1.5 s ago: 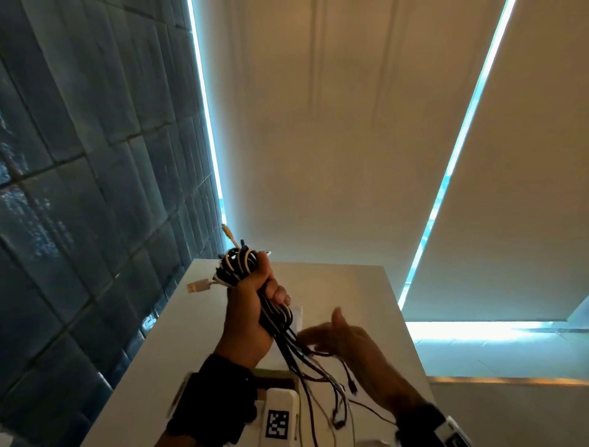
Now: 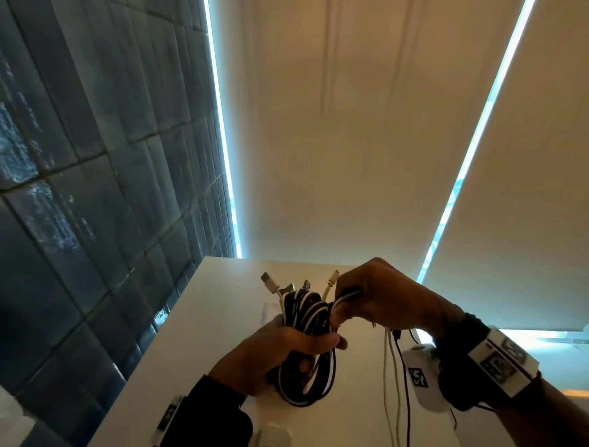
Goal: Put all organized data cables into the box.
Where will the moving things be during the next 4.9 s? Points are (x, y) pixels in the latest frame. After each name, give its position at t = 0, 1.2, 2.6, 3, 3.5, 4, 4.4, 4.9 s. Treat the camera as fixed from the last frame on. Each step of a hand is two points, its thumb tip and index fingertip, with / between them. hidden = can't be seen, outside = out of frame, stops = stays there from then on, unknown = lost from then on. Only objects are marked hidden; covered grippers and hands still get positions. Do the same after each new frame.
bundle of black and white data cables: (306, 343) (264, 320) (271, 295) (259, 315) (276, 332) (300, 343) (290, 344) (261, 327)
left hand: (337, 339)/(339, 331) (293, 291)/(279, 313) (296, 285)/(284, 300) (269, 279)/(270, 288) (307, 342)/(297, 331) (327, 363)/(339, 347) (316, 379)/(324, 353) (289, 337)/(291, 321)
right hand: (332, 313)/(334, 307) (363, 313)/(347, 329) (281, 323)/(280, 338) (267, 357)/(274, 379) (302, 388)/(317, 392) (323, 344)/(319, 332) (338, 339)/(333, 326) (364, 319)/(367, 346)

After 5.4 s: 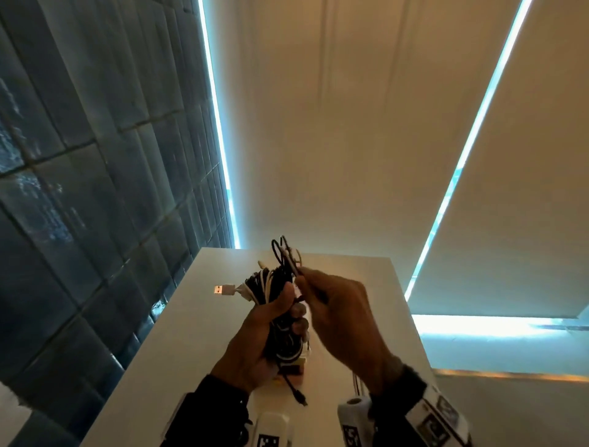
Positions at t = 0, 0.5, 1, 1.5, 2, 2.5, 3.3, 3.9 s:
bundle of black and white data cables: (280, 312) (252, 293) (253, 287) (253, 301) (287, 333) (261, 323) (282, 316) (265, 308)
left hand: (297, 290)/(308, 291) (276, 287)/(268, 287) (275, 275)/(270, 277) (281, 305)/(275, 295) (309, 350)/(321, 334) (290, 331)/(290, 317) (302, 310)/(306, 309) (286, 294)/(299, 290)
right hand: (296, 286)/(289, 267) (267, 345)/(260, 323) (301, 312)/(271, 331) (292, 346)/(294, 361) (310, 330)/(306, 304) (352, 310)/(366, 334) (291, 290)/(286, 283) (272, 351)/(272, 324)

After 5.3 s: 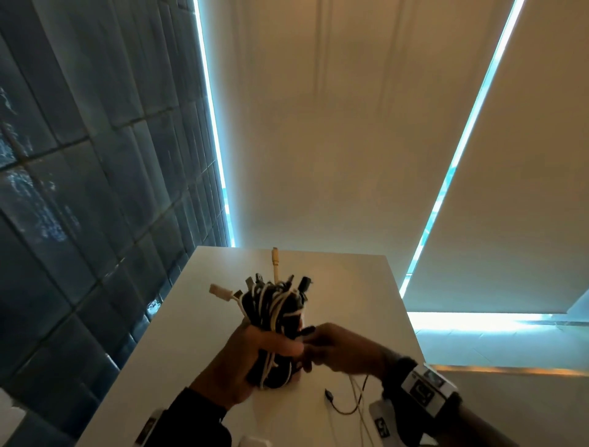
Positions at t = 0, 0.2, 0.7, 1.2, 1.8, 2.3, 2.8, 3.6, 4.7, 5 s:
bundle of black and white data cables: (274, 330) (279, 345) (277, 334) (265, 329) (278, 317) (251, 306) (244, 289) (279, 320) (245, 312) (259, 316)
left hand: (304, 356)/(310, 323) (305, 372)/(305, 330) (302, 346)/(308, 332) (291, 338)/(299, 334) (294, 297)/(302, 298) (277, 297)/(278, 298) (266, 275)/(262, 274) (305, 326)/(307, 316) (273, 309)/(271, 288) (283, 301)/(282, 299)
right hand: (300, 347)/(301, 361) (304, 329)/(303, 340) (301, 308)/(308, 294) (312, 292)/(315, 300) (302, 280)/(296, 284) (268, 336)/(268, 325) (286, 330)/(270, 324) (319, 292)/(328, 305) (334, 288)/(321, 309) (333, 288)/(324, 300)

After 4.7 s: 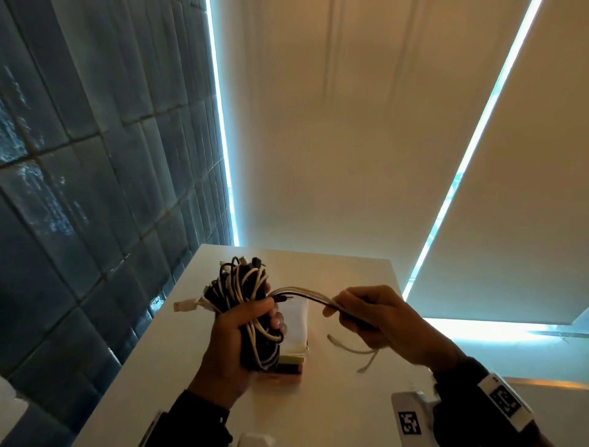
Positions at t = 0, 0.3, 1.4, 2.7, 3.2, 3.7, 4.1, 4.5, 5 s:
bundle of black and white data cables: (251, 313) (264, 317) (249, 318) (293, 365) (262, 385) (192, 398) (199, 402) (215, 393) (235, 414)
reddish-brown box drawer: (283, 375) (283, 375) (283, 375) (283, 375) (283, 375) (283, 375) (268, 365) (271, 383) (272, 395)
left hand: (280, 311)/(277, 290) (289, 303)/(288, 302) (274, 321)/(272, 308) unknown
right hand: (341, 292)/(327, 313) (340, 292)/(330, 304) (308, 393)/(296, 392) (274, 368)/(279, 299) (251, 393)/(257, 333) (272, 391)/(268, 392) (275, 388)/(271, 381) (268, 418)/(265, 421) (259, 422)/outside

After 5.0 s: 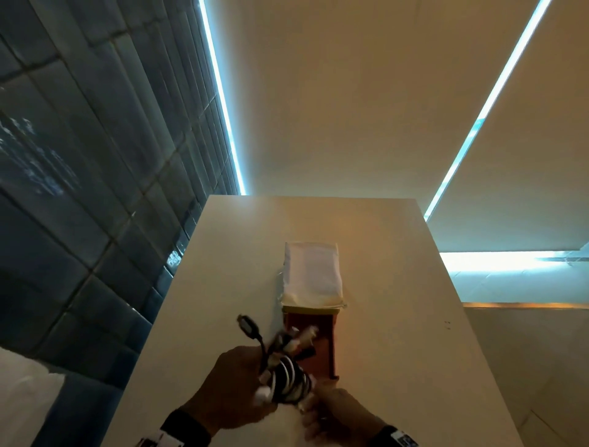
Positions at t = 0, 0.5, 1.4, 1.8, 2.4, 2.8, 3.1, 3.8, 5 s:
bundle of black and white data cables: (285, 376) (304, 418) (303, 342) (302, 334) (306, 337) stops
left hand: (277, 391)/(279, 385) (278, 394)/(290, 380) (291, 365)/(297, 353) (294, 355)/(295, 349) (298, 355)/(292, 334) (301, 350)/(299, 340) (296, 362)/(300, 353) (287, 367)/(295, 364) (264, 343)/(262, 339)
right hand: (303, 374)/(298, 408) (281, 396)/(267, 386) (305, 335)/(304, 337) (291, 330)/(298, 319) (317, 343)/(324, 341) (325, 350)/(325, 353) (323, 348)/(327, 348) (320, 351)/(325, 361) (312, 350)/(327, 348)

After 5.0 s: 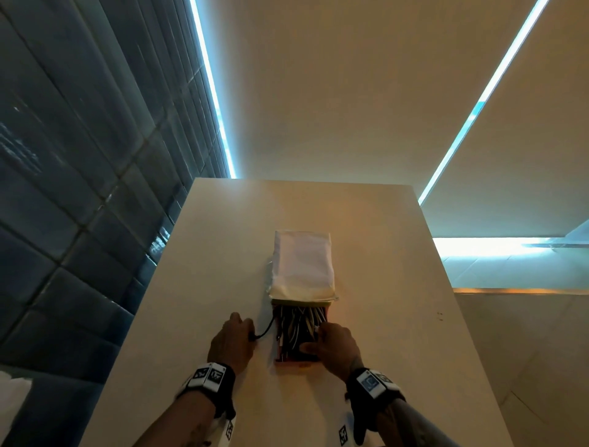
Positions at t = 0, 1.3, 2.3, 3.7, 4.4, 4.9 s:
bundle of black and white data cables: (300, 332) (301, 331) (302, 332) (300, 319) (299, 311) hidden
reddish-brown box drawer: (300, 343) (300, 343) (303, 339) (300, 325) (299, 316) (300, 311)
left hand: (253, 336)/(250, 332) (295, 347)/(281, 347) (296, 343)/(273, 332) (290, 326)/(273, 332) (289, 315)/(272, 316) (288, 307)/(272, 293)
right hand: (302, 345)/(318, 343) (308, 341)/(322, 351) (314, 321)/(325, 343) (312, 313)/(326, 330) (305, 309)/(316, 315) (311, 307)/(326, 302)

